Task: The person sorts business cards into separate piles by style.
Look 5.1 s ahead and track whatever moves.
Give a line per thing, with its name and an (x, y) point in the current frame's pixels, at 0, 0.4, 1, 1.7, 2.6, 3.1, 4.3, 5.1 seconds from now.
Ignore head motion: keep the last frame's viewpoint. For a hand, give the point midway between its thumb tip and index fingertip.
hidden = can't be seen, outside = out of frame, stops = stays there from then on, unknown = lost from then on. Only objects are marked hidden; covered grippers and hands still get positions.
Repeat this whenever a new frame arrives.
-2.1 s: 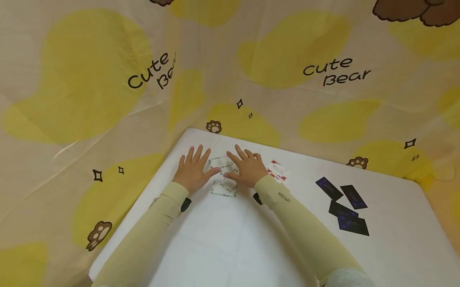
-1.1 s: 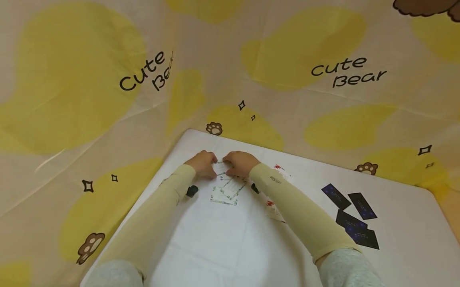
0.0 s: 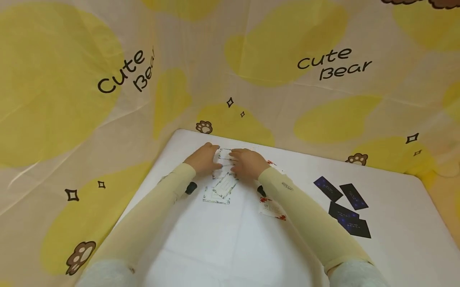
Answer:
white card with green floral border: (225, 185) (226, 182) (229, 183) (231, 179) (230, 153) (231, 153) (230, 153) hidden
white card with green floral border: (222, 173) (222, 173) (222, 173) (222, 173) (222, 173) (222, 173) (229, 168) (232, 154)
left hand: (218, 158) (221, 191) (223, 191) (224, 180) (225, 152) (226, 151) (219, 164) (224, 153)
right hand: (228, 163) (228, 179) (229, 183) (232, 180) (233, 155) (235, 155) (231, 165) (235, 155)

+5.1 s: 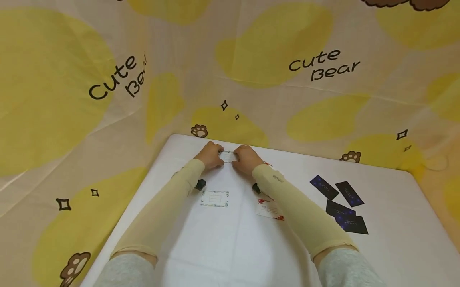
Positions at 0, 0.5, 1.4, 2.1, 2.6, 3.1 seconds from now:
white card with green floral border: (215, 199) (215, 199) (215, 198) (224, 172) (227, 157) (223, 159)
left hand: (220, 157) (220, 159) (205, 200) (218, 175) (221, 157) (218, 157)
right hand: (230, 158) (231, 159) (218, 199) (229, 175) (232, 159) (226, 160)

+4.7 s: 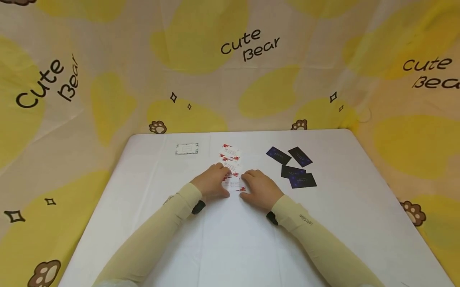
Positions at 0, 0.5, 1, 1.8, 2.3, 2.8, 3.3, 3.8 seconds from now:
left hand: (227, 185) (225, 183) (223, 150) (218, 149) (226, 175) (222, 188) (222, 196) (222, 198)
right hand: (239, 185) (237, 180) (233, 154) (231, 149) (232, 177) (235, 189) (235, 194) (233, 194)

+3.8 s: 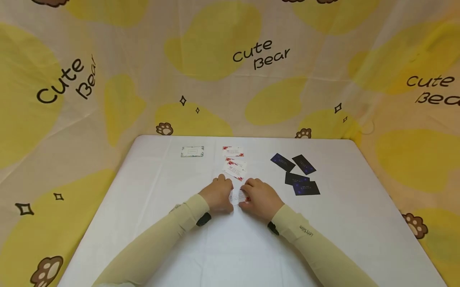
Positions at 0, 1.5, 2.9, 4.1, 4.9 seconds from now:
white card with red flowers: (236, 196) (231, 151) (234, 151) (234, 151) hidden
white card with red flowers: (236, 171) (236, 171) (237, 182) (235, 169) (233, 150)
left hand: (227, 201) (225, 148) (229, 183) (229, 171) (227, 150)
right hand: (239, 197) (236, 152) (243, 185) (237, 171) (235, 150)

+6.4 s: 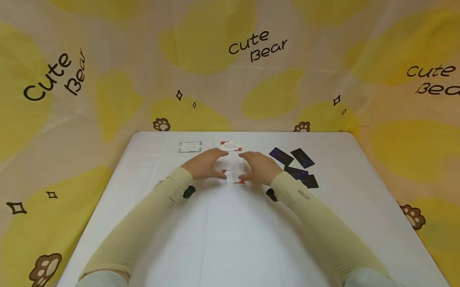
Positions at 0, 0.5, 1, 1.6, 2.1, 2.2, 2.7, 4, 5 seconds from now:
white card with red flowers: (234, 176) (232, 176) (233, 179) (231, 157) (229, 144) stops
black and blue card: (281, 156) (281, 156) (281, 156) (281, 156) (281, 156) (281, 156) (281, 156) (272, 153) (264, 147)
left hand: (225, 164) (226, 179) (225, 180) (224, 159) (223, 144) (224, 145) (251, 160) (262, 153) (255, 149)
right hand: (237, 166) (234, 177) (234, 178) (235, 159) (233, 146) (234, 146) (277, 162) (270, 154) (267, 148)

